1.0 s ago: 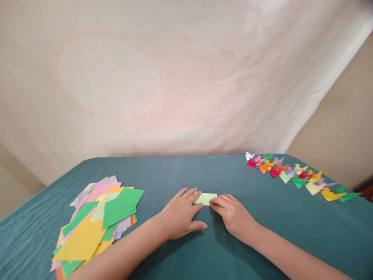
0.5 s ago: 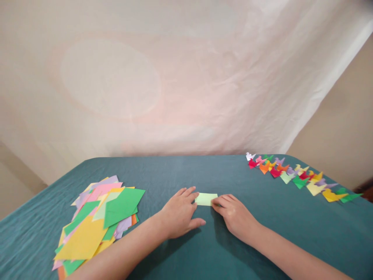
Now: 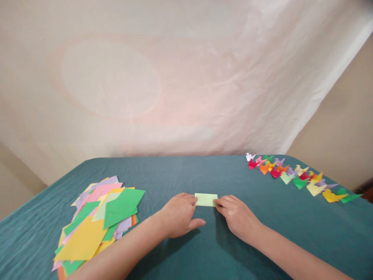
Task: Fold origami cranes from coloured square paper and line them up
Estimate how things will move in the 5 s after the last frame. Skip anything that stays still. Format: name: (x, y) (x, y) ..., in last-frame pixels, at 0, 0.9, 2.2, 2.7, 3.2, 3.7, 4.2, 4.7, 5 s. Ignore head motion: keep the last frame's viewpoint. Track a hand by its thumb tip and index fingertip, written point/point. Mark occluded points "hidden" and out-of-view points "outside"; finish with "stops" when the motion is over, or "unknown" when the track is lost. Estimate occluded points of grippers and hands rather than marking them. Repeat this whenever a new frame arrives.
light green origami paper: (206, 200) (206, 198) (206, 199) (206, 200) (205, 200) (208, 206) (211, 186) (209, 191) (209, 195)
left hand: (205, 224)/(197, 211) (210, 222)/(210, 207) (210, 220)/(203, 211) (203, 214)/(196, 212) (194, 199)/(194, 201) (195, 189)/(197, 186) (207, 195)/(202, 176) (206, 193)/(207, 186) (208, 194)/(209, 190)
right hand: (220, 210)/(215, 211) (216, 208)/(209, 204) (215, 210)/(210, 207) (224, 208)/(219, 211) (210, 200)/(209, 197) (210, 201)/(213, 200) (215, 187)/(216, 193) (218, 187)/(218, 185) (218, 188)/(217, 186)

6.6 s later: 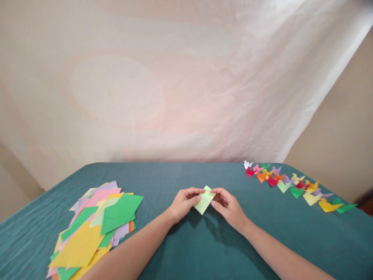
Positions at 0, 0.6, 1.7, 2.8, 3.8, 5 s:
left hand: (204, 198)/(206, 193) (205, 201)/(207, 195) (206, 203)/(207, 198) (206, 200)/(205, 202) (204, 196)/(203, 199) (204, 195)/(203, 193)
right hand: (212, 202)/(211, 194) (213, 202)/(211, 198) (214, 200)/(209, 197) (215, 200)/(209, 197) (212, 202)/(210, 197) (210, 203)/(210, 206)

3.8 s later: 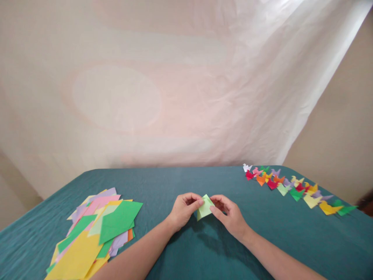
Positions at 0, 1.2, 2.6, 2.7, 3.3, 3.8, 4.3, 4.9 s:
light green origami paper: (205, 208) (204, 208) (206, 204) (206, 204) (206, 207) (210, 201) stops
left hand: (204, 202)/(203, 204) (204, 201)/(203, 199) (206, 203)/(205, 205) (205, 203)/(205, 206) (205, 203)/(203, 210) (203, 201)/(207, 199) stops
right hand: (212, 207)/(210, 202) (210, 209)/(210, 211) (213, 203)/(212, 208) (213, 203)/(212, 208) (213, 204)/(214, 211) (217, 199)/(214, 201) stops

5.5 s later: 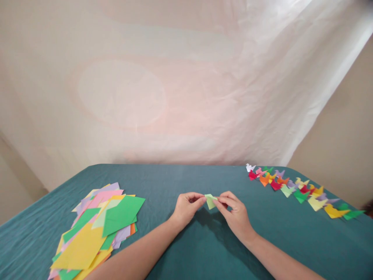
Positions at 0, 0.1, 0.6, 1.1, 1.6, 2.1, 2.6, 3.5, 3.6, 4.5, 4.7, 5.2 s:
light green origami paper: (210, 201) (210, 201) (209, 201) (210, 204) (210, 205) (210, 205) (210, 206) (211, 209) (212, 208) (214, 209) (212, 209) (208, 208)
left hand: (207, 199)/(207, 200) (207, 200)/(207, 200) (208, 202)/(208, 204) (209, 203)/(210, 203) (209, 203)/(210, 203) (209, 204)/(210, 203) (210, 204)/(209, 203) (211, 205)/(210, 203) (211, 206)/(210, 202) (211, 208)/(212, 201) (210, 207)/(211, 201) (204, 205)/(207, 201)
right hand: (217, 203)/(214, 205) (216, 203)/(213, 205) (215, 204)/(211, 205) (214, 204)/(211, 209) (213, 206)/(209, 209) (213, 206)/(210, 212) (213, 206)/(211, 213) (212, 205)/(214, 214) (213, 204)/(214, 212) (213, 206)/(213, 198) (212, 206)/(213, 199) (212, 208)/(211, 201)

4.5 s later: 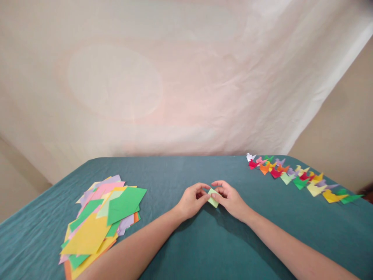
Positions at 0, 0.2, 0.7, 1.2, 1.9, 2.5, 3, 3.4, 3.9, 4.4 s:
left hand: (211, 196)/(211, 190) (209, 195)/(211, 189) (204, 193)/(207, 190) (204, 195)/(206, 190) (204, 195)/(210, 192) (204, 197)/(209, 190) (204, 197)/(208, 190) (205, 202)/(209, 190) (206, 205)/(208, 190) unknown
right hand: (213, 194)/(213, 187) (212, 194)/(212, 187) (212, 196)/(211, 190) (212, 195)/(210, 191) (212, 196)/(206, 196) (214, 200)/(203, 197) (221, 208)/(206, 206) (229, 211)/(207, 209) (228, 203)/(209, 199) (222, 202)/(209, 200)

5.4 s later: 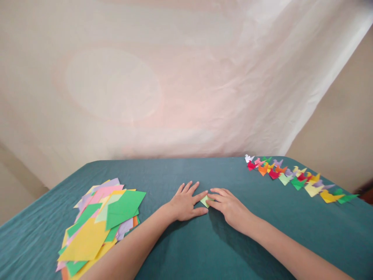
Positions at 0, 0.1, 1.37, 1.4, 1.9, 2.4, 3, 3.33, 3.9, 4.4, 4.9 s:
right hand: (215, 206)/(204, 204) (213, 208)/(203, 204) (214, 212)/(208, 209) (214, 212)/(209, 209) (213, 212)/(209, 208) (213, 212)/(208, 208) (220, 199)/(211, 199) (216, 201)/(209, 198) (215, 201)/(210, 201) (215, 203)/(216, 206) (215, 204)/(212, 206)

